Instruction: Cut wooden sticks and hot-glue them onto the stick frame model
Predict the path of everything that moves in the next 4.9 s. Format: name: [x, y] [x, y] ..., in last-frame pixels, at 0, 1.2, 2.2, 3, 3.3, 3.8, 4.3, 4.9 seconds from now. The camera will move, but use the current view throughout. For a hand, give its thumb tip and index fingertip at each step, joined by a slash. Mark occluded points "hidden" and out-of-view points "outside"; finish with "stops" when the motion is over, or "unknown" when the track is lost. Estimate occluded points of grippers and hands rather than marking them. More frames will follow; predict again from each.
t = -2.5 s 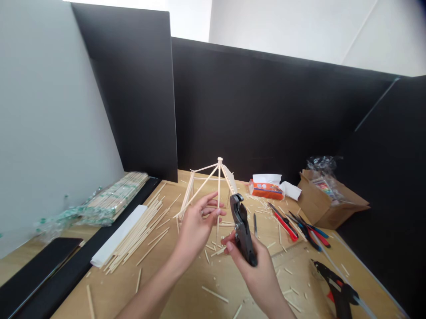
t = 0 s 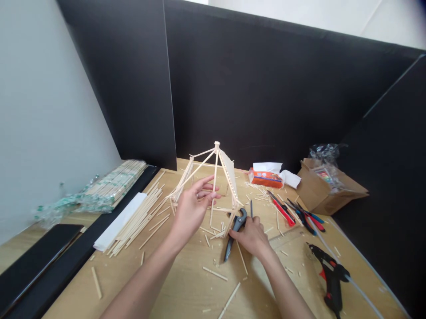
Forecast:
black cutting pliers: [236, 228] [257, 225] stops
ballpoint pen: [252, 210] [229, 208] [231, 218] [232, 218] [232, 218] [232, 217] [235, 220] [289, 215]
right hand: [231, 229]/[244, 223] [228, 224]/[226, 220] [230, 223]/[228, 228] [231, 223]/[228, 228] [231, 223]/[228, 228] [231, 224]/[228, 227] [232, 226]/[227, 226] [279, 218]/[280, 219]

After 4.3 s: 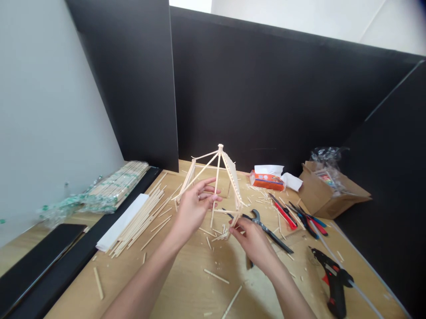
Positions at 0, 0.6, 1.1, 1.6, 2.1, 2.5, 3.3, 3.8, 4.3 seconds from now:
ballpoint pen: [236, 222] [292, 217] [260, 242] [240, 245] stops
right hand: [234, 228]/[229, 228] [282, 221]/[282, 222] [234, 223]/[231, 221] [220, 220]/[220, 223] stops

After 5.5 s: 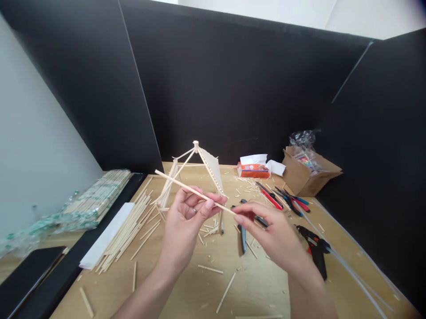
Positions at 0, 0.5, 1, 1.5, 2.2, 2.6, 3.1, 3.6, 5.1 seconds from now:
black cutting pliers: [244, 232] [244, 232] [245, 222] [260, 189] [234, 221] [229, 220] [229, 219] [229, 219] [224, 210]
wooden stick: [198, 193] [236, 225] [222, 208] [210, 202] [204, 204] [203, 205] [205, 205] [204, 205] [203, 199]
left hand: [212, 199]/[202, 192] [227, 232]/[239, 222] [215, 218]/[222, 212] [204, 214]/[210, 211] [197, 216]/[206, 214] [198, 215]/[204, 214] [199, 215]/[204, 213] [199, 215]/[204, 213] [196, 208]/[199, 203]
right hand: [241, 216]/[235, 211] [256, 213]/[248, 212] [241, 236]/[246, 223] [262, 207]/[261, 196] [233, 254]/[224, 225] [225, 249]/[218, 226] [226, 246]/[220, 229] [227, 248]/[219, 231] [216, 223]/[220, 228]

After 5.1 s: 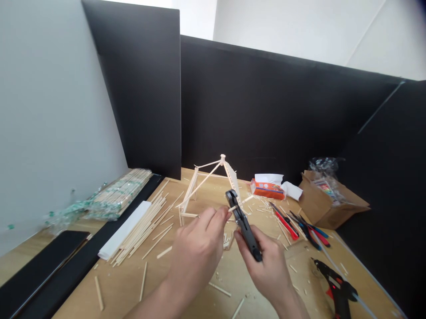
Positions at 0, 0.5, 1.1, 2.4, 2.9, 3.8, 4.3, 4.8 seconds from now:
black cutting pliers: [244, 225] [247, 226] [246, 226] [255, 225] [260, 225] stops
wooden stick: [230, 210] [231, 211] [234, 214] [238, 236] [259, 260] [273, 265] [217, 208] [216, 211]
black hot glue gun: [338, 287] [338, 287] [338, 287] [338, 287] [338, 287] [338, 287] [338, 287] [329, 274]
left hand: [223, 219]/[226, 214] [223, 223]/[228, 214] [227, 224]/[230, 216] [249, 264]/[258, 275] [274, 317]/outside [275, 268]/[269, 273] [221, 208]/[217, 208] [219, 205]/[220, 207]
right hand: [237, 237]/[240, 244] [239, 241]/[240, 239] [237, 237]/[239, 243] [260, 224]/[269, 218] [261, 236]/[256, 249] [283, 249]/[276, 247] unknown

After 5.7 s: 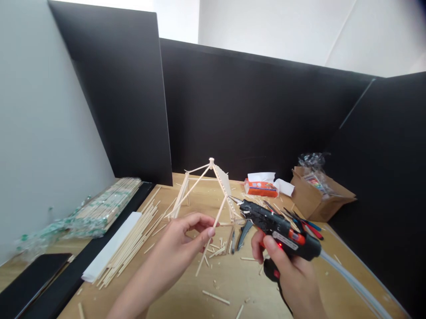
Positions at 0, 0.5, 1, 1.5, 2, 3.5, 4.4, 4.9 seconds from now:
wooden stick: [212, 234] [212, 236] [212, 236] [212, 237] [211, 238] [180, 201] stops
left hand: [214, 228]/[217, 230] [216, 230]/[218, 233] [216, 232]/[218, 235] [216, 233]/[218, 235] [216, 233]/[217, 236] [179, 196]/[182, 190] stops
right hand: [264, 236]/[258, 257] [265, 235]/[263, 261] [265, 235]/[266, 265] stops

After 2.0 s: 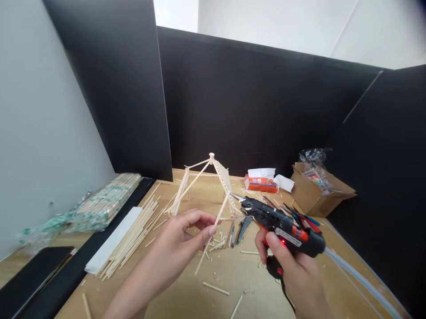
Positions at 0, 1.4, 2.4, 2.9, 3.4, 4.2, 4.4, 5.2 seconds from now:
wooden stick: [212, 233] [181, 197] [182, 196] [181, 196] [193, 193] [210, 184] stops
black hot glue gun: [283, 229] hidden hidden hidden hidden [280, 205] [274, 203] [267, 197]
left hand: [217, 228]/[218, 231] [180, 191]/[183, 186] [181, 192]/[184, 185] [180, 191]/[183, 184] [195, 194]/[195, 189] [208, 188]/[211, 185] stops

